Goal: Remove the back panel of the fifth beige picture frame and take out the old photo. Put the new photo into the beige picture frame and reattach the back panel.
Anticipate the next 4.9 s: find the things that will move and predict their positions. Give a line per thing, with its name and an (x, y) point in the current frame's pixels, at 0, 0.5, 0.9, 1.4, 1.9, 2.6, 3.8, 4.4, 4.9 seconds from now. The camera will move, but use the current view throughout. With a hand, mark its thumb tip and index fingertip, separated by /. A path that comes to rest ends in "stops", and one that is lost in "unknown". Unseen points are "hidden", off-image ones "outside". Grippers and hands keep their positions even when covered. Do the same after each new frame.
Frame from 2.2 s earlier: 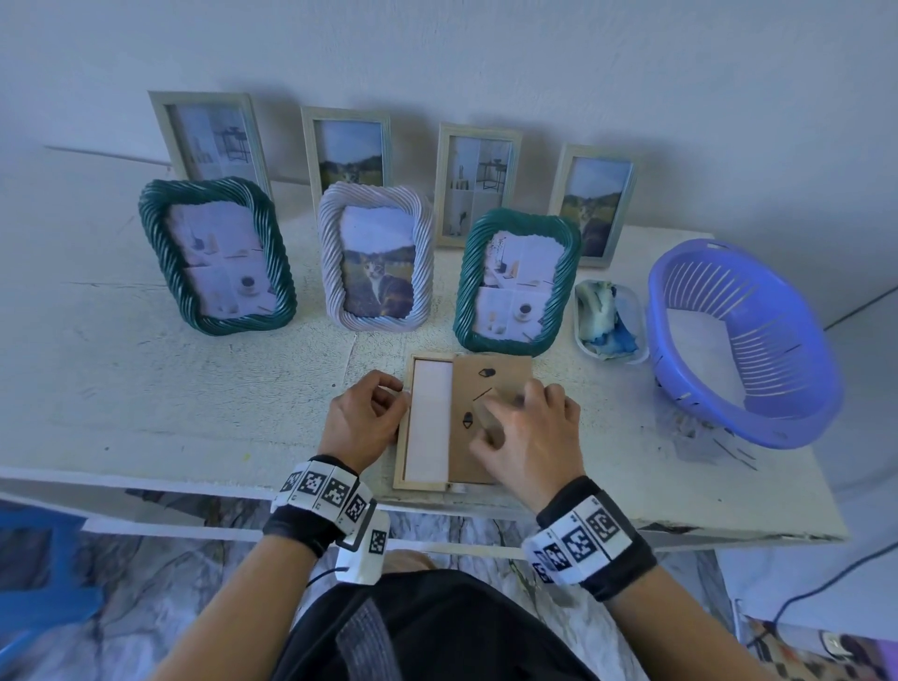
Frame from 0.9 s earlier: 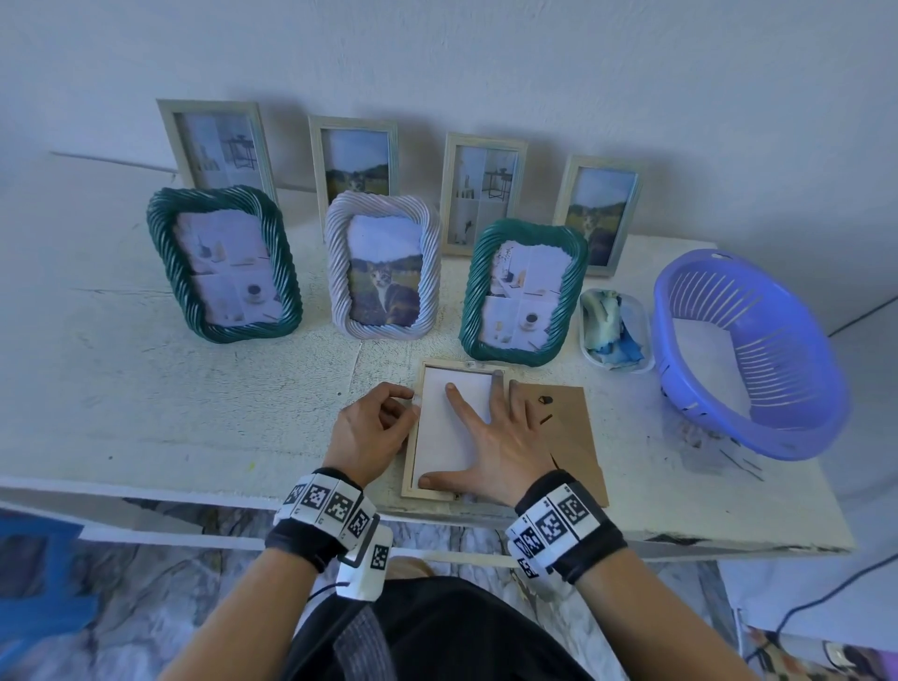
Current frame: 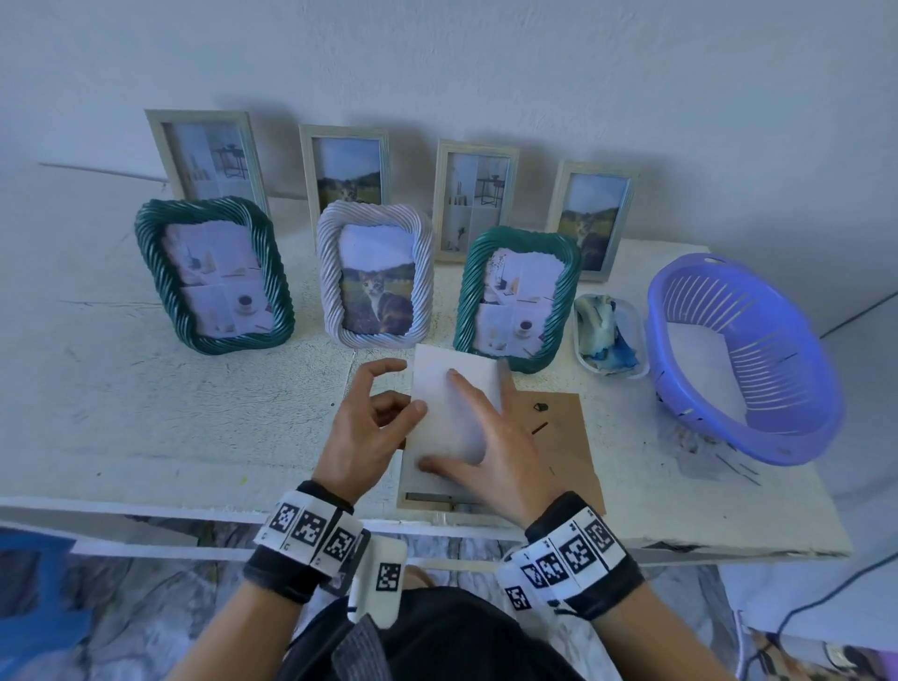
old cat photo: (453, 418) (430, 405) (469, 414) (649, 474) (691, 484) (702, 455) stops
new cat photo: (704, 371) (704, 371) (704, 371) (704, 371) (704, 371) (704, 371) (709, 363) (659, 336) (487, 425)
left hand: (422, 401)/(406, 370) (433, 378)/(455, 382) (446, 378)/(467, 376) (610, 387)/(614, 369) (685, 387)/(683, 367) (682, 405)/(681, 372) (693, 400)/(691, 364) (588, 317)/(594, 316) (423, 411)/(424, 405)
right hand: (420, 462)/(453, 368) (455, 435)/(489, 340) (509, 430)/(505, 422) (694, 508)/(681, 502) (734, 532)/(738, 516) (821, 458)/(830, 481) (721, 318)/(701, 298) (704, 267)/(689, 244) (528, 426)/(521, 424)

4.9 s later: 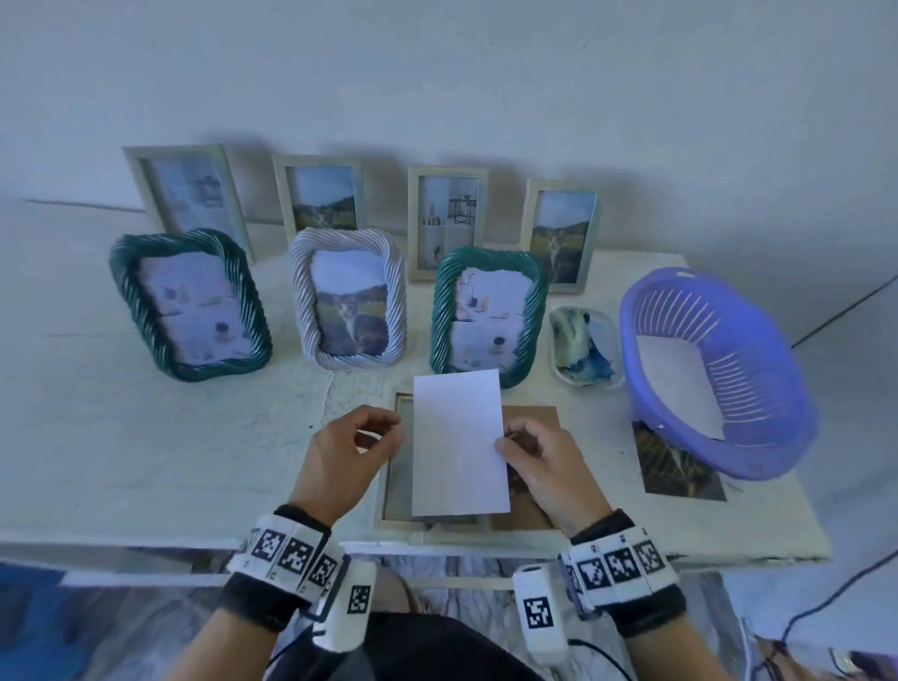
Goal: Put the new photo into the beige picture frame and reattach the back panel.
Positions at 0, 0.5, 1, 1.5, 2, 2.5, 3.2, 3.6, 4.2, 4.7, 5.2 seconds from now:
brown back panel: (528, 466) (528, 466) (528, 466) (528, 466) (526, 467) (427, 456) stops
new cat photo: (459, 442) (438, 455) (429, 454) (430, 456) (430, 456) hidden hidden hidden hidden hidden hidden
left hand: (396, 431)/(397, 425) (384, 453)/(382, 433) (383, 455)/(380, 435) (383, 456)/(380, 427) (383, 456)/(381, 430) (383, 456)/(382, 429) (383, 457)/(381, 430) (384, 457)/(382, 429) (384, 456)/(384, 430) (384, 453)/(398, 435) (382, 453)/(385, 419)
right hand: (499, 442)/(493, 440) (470, 450)/(471, 454) (460, 443)/(464, 433) (472, 439)/(477, 425) (525, 474)/(551, 453) (420, 458)/(450, 435) (476, 452)/(469, 441) (471, 455)/(475, 440) (462, 443)/(482, 441) (462, 442)/(480, 441) (458, 408)/(443, 368)

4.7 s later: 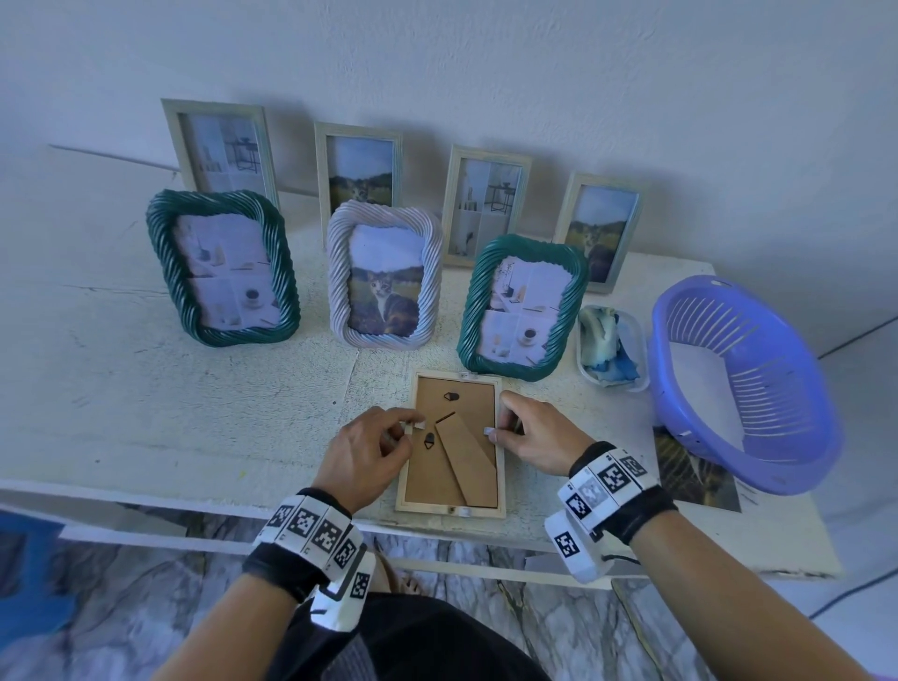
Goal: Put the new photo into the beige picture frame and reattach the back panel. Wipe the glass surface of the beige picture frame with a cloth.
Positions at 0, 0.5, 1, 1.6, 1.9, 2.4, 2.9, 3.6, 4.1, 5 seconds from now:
beige picture frame: (453, 444) (453, 444) (450, 445) (448, 445) (452, 444) (450, 445) (452, 440) (531, 444) (477, 450) (463, 440)
new cat photo: hidden hidden hidden hidden hidden hidden hidden (532, 443) (478, 449) (464, 439)
blue and white cloth: (606, 345) (606, 345) (606, 345) (606, 345) (606, 345) (606, 345) (606, 345) (606, 345) (600, 324) (562, 400)
left hand: (408, 435)/(423, 419) (407, 435)/(411, 402) (405, 435)/(410, 405) (405, 436)/(405, 406) (405, 436)/(407, 406) (406, 437)/(408, 407) (422, 422)/(408, 391) (480, 407)/(470, 383) (441, 398)/(430, 363) (425, 391)/(419, 351)
right hand: (486, 431)/(505, 432) (485, 397)/(472, 356) (481, 420)/(464, 380) (434, 517)/(456, 413) (454, 522)/(459, 438) (449, 494)/(456, 446) (464, 460)/(464, 419) (575, 433)/(565, 417) (595, 342)/(595, 316) (566, 393)/(560, 377)

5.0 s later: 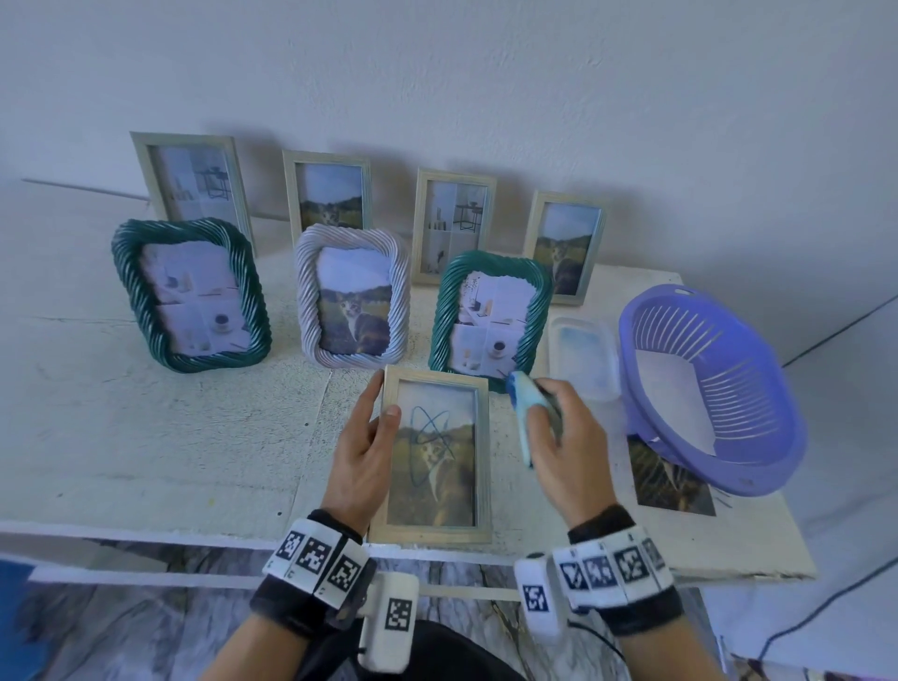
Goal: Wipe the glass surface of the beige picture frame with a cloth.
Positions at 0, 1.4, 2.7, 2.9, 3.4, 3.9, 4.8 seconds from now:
blue and white cloth: (530, 411) (431, 453) (421, 455) (448, 408) (449, 406) (442, 407) (434, 481)
left hand: (394, 408)/(387, 368) (394, 420)/(383, 379) (397, 406)/(391, 367) (398, 404)/(392, 366) (383, 388)/(377, 352) (385, 394)/(378, 358) (386, 397)/(382, 361)
right hand: (532, 404)/(526, 389) (442, 470)/(430, 461) (441, 469)/(435, 475) (458, 430)/(450, 431) (461, 425)/(451, 417) (454, 426)/(445, 424) (445, 493)/(443, 499)

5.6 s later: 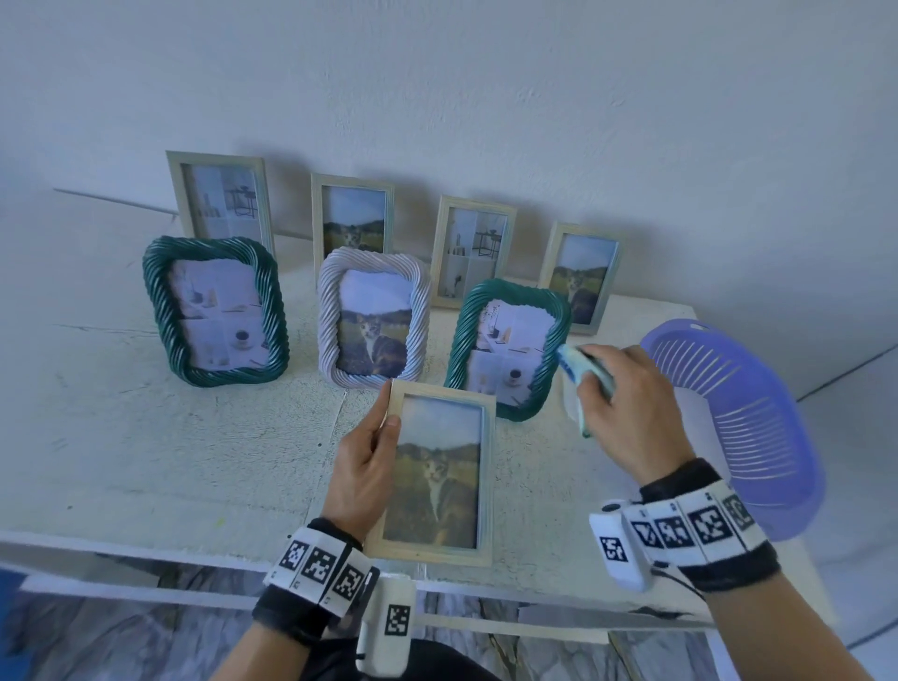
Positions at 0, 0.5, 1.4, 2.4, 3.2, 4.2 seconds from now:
beige picture frame: (435, 473) (423, 477) (442, 461) (429, 453) (434, 476) outside
new cat photo: (435, 473) (423, 477) (442, 460) hidden (435, 474) outside
blue and white cloth: (585, 379) (585, 355) (595, 388) stops
left hand: (393, 416)/(387, 380) (381, 422)/(378, 385) (398, 405)/(396, 387) (444, 407)/(449, 406) (358, 372)/(414, 429) outside
right hand: (587, 374)/(582, 347) (596, 368)/(590, 355) (506, 450)/(480, 457) (469, 454)/(466, 465) (490, 416)/(451, 458) outside

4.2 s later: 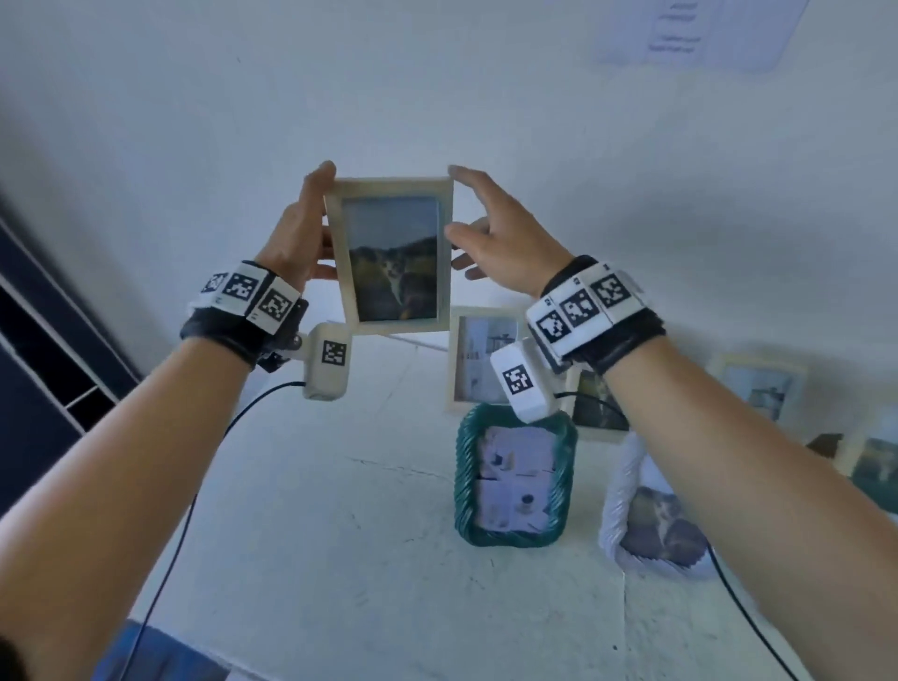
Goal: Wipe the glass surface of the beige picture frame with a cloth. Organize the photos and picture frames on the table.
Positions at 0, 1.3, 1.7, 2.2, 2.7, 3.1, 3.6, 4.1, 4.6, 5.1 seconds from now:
beige picture frame: (393, 256) (377, 336) (377, 336) (377, 336) hidden hidden hidden hidden hidden hidden
new cat photo: (394, 258) (377, 336) (377, 336) (377, 336) hidden hidden hidden hidden hidden hidden
left hand: (330, 165)/(367, 212) (326, 318)/(335, 330) (340, 428)/(355, 430) (669, 636)/(676, 642) outside outside outside outside outside outside
right hand: (449, 227)/(450, 174) (393, 297)/(397, 265) (416, 418)/(405, 388) (807, 679)/(785, 642) outside outside outside outside outside outside

